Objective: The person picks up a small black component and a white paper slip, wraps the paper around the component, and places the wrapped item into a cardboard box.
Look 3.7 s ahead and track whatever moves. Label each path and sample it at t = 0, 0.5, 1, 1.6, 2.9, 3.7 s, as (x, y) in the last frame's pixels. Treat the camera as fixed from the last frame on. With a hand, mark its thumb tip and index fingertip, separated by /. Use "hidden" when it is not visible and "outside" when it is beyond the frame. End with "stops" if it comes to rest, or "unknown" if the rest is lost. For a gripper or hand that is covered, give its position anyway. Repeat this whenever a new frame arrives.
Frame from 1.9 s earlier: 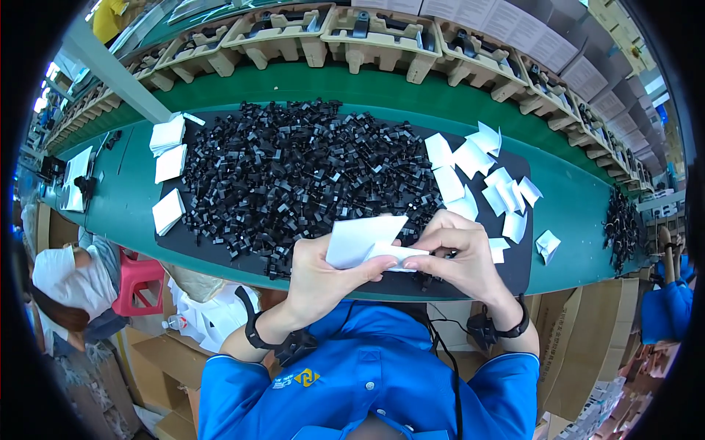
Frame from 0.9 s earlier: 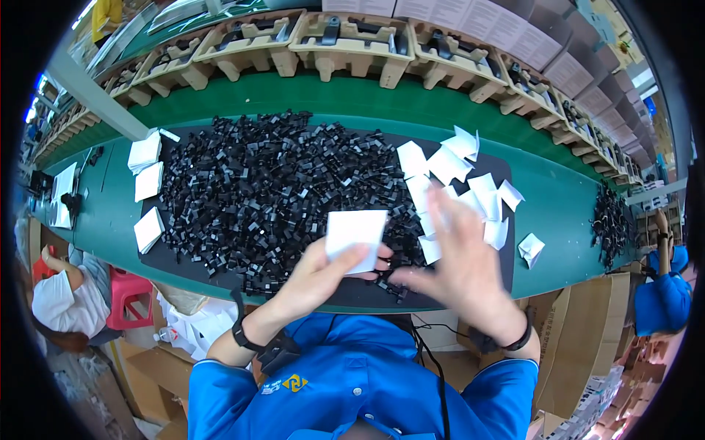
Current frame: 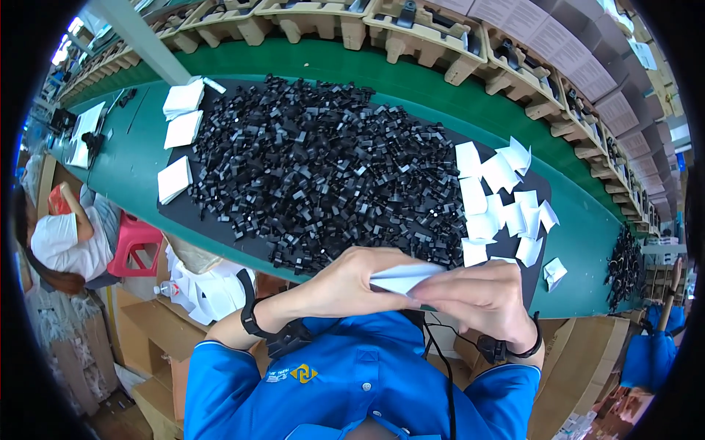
white paper pouch: (403, 280) (338, 265) (338, 238) (363, 268) (397, 270) (390, 256)
white paper pouch: hidden hidden hidden hidden (345, 250) (365, 239)
left hand: (413, 294)/(428, 265) (358, 286)/(362, 264) (355, 262)/(358, 240) (379, 276)/(394, 250) (385, 280)/(372, 193) (398, 266)/(379, 178)
right hand: (427, 311)/(421, 283) (401, 184)/(409, 174) (403, 186)/(401, 179) (410, 301)/(386, 275) (414, 280)/(408, 259) (413, 268)/(419, 248)

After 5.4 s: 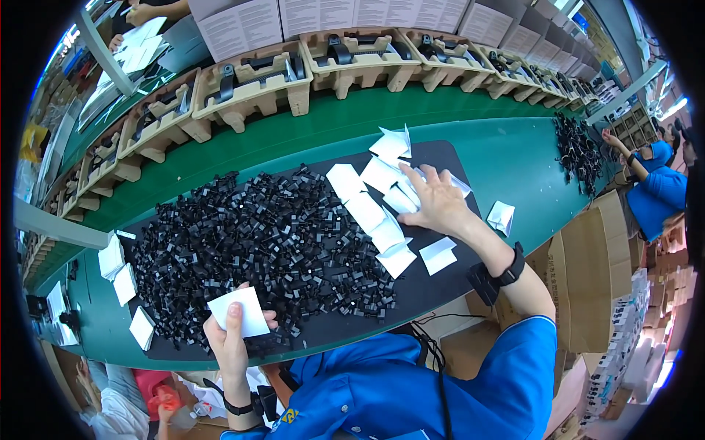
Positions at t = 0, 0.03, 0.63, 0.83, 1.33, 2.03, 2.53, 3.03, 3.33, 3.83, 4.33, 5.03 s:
white paper pouch: (240, 312) (241, 313) (233, 309) (247, 294) (303, 292) (323, 295) (324, 323) (313, 330) (285, 340) (284, 333) (297, 326) (304, 342)
bunch of folded white pouches: (404, 196) (404, 193) (534, 202) (568, 308) (517, 376) hidden hidden hidden hidden hidden hidden hidden
small black plastic clip: hidden hidden hidden hidden hidden hidden hidden hidden hidden hidden (274, 339) (296, 336)
left hand: (231, 302)/(246, 287) (231, 302)/(246, 287) (227, 310)/(238, 283) (258, 299)/(265, 271) (346, 312)/(339, 273) (321, 303)/(337, 283) (332, 328)/(339, 302) (311, 337)/(305, 322) (289, 338)/(278, 330) (287, 333)/(280, 319) (303, 333)/(292, 319) (319, 344)/(314, 324)
right hand: (409, 217)/(408, 168) (409, 213)/(408, 167) (537, 192)/(524, 174) (576, 303)/(574, 286) (537, 376)/(529, 370) (324, 321)/(302, 280) (342, 338)/(319, 308) (306, 309)/(288, 293) (292, 243)/(280, 229) (297, 236)/(286, 223) (300, 340)/(284, 326) (331, 347)/(318, 335)

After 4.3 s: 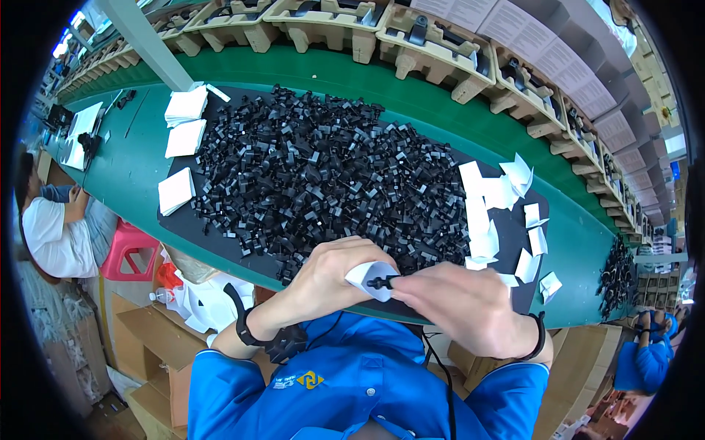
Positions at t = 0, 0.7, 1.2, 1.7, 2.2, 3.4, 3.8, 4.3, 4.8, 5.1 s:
white paper pouch: (372, 279) (391, 298) (421, 296) (439, 291) (445, 280) (410, 287) (518, 248) (538, 240) stops
stack of white paper pouches: (176, 190) (176, 190) (176, 190) (176, 190) (176, 190) (176, 190) (176, 190) (180, 190) (174, 186) (165, 208)
small black plastic clip: (380, 283) (393, 290) (401, 294) hidden hidden hidden hidden hidden hidden hidden
left hand: (383, 289)/(384, 272) (399, 308)/(414, 287) (391, 303)/(406, 269) (401, 272)/(419, 271) (408, 273)/(425, 263) (420, 278)/(433, 265) (326, 213)/(337, 198) (181, 211)/(174, 158) (178, 203)/(171, 157) (158, 232)/(153, 142)
right hand: (407, 296)/(403, 276) (409, 316)/(405, 299) (421, 305)/(427, 274) (447, 290)/(433, 275) (449, 284)/(438, 257) (418, 287)/(430, 285) (536, 234)/(540, 256) (562, 223)/(563, 244) (571, 228)/(573, 228) (526, 265)/(534, 248)

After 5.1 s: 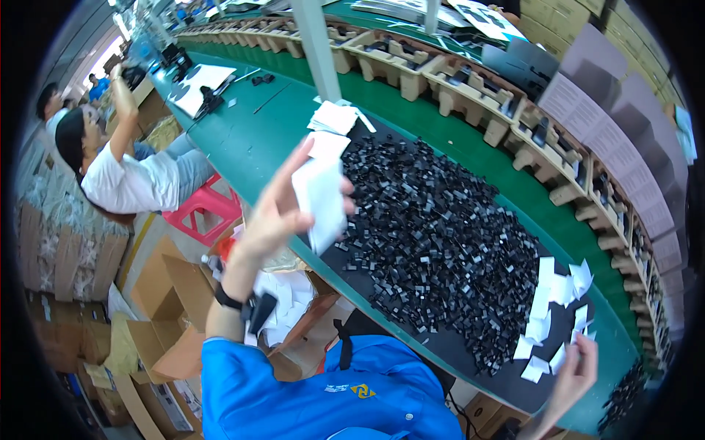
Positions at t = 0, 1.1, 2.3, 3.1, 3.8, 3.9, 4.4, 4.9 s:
stack of white paper pouches: (321, 201) (468, 312) (422, 311) (447, 322) (448, 330) (455, 335) (438, 313) (461, 302)
white paper pouch: hidden (457, 326) (415, 327) (437, 334) (440, 352) (445, 359) (461, 343) (466, 339)
left hand: (310, 218)/(317, 139) (458, 333)/(478, 315) (436, 341)/(458, 305) (454, 348)/(480, 316) (442, 358)/(488, 316) (450, 370)/(494, 316) (461, 348)/(476, 284) (480, 324)/(488, 283)
right hand: (566, 347)/(575, 334) (462, 348)/(480, 334) (485, 303)/(483, 297) (471, 346)/(482, 329) (468, 370)/(466, 348) (472, 375)/(471, 356) (481, 358)/(500, 327) (496, 350)/(496, 335)

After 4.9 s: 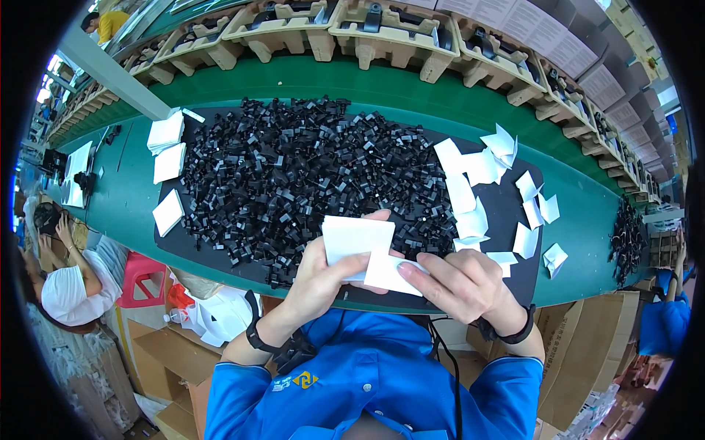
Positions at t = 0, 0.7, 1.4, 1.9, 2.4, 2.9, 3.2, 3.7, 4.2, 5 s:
stack of white paper pouches: (357, 243) (379, 285) (387, 235) (387, 255) (388, 302) (299, 252) (294, 232) (345, 274) (365, 294) (346, 260)
white paper pouch: (394, 274) (396, 300) (525, 191) stops
white paper pouch: hidden hidden (390, 232) (379, 268) (379, 316) (309, 260) (307, 246) (364, 288) (360, 309) (407, 273)
small black plastic clip: hidden hidden hidden hidden hidden hidden (376, 199) (365, 288) hidden hidden
left hand: (379, 263)/(374, 209) (392, 294)/(397, 240) (398, 233)/(408, 206) (395, 264)/(411, 242) (393, 330)/(418, 288) (332, 280)/(325, 234) (329, 262)/(320, 219) (368, 299)/(385, 257) (376, 325)/(402, 268) (384, 281)/(371, 215)
right hand: (424, 279)/(405, 268) (409, 297)/(414, 287) (397, 278)/(406, 208) (411, 275)/(409, 239) (406, 336)/(389, 325) (381, 222)/(379, 214) (391, 215)/(389, 201) (393, 302)/(390, 293) (400, 316)/(390, 302) (408, 287)/(412, 272)

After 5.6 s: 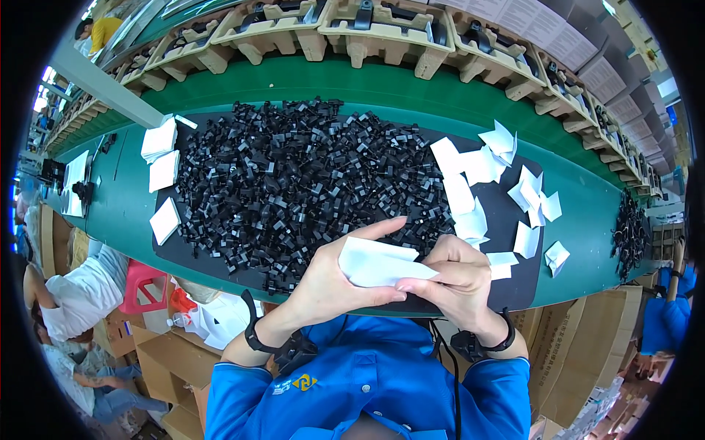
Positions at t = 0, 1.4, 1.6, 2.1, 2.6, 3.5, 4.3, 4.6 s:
stack of white paper pouches: (372, 256) (397, 271) (356, 235) (386, 259) (389, 253) (325, 259) (346, 260) (356, 288)
white paper pouch: (397, 272) (423, 289) (514, 211) stops
white paper pouch: hidden hidden (356, 235) (386, 259) (387, 264) (326, 275) (345, 275) (358, 301)
small black plastic clip: hidden hidden hidden hidden hidden hidden (396, 264) (355, 309)
left hand: (402, 296)/(393, 216) (411, 288)/(411, 254) (379, 236)/(383, 215) (397, 282)/(410, 249) (396, 276)/(413, 252) (350, 292)/(353, 247) (368, 299)/(372, 252) (370, 311)/(387, 270)
right hand: (402, 288)/(406, 276) (437, 288)/(442, 280) (528, 221)/(528, 220) (387, 289)/(397, 235) (397, 282)/(405, 257) (434, 254)/(418, 231) (408, 285)/(406, 258) (380, 316)/(371, 301)

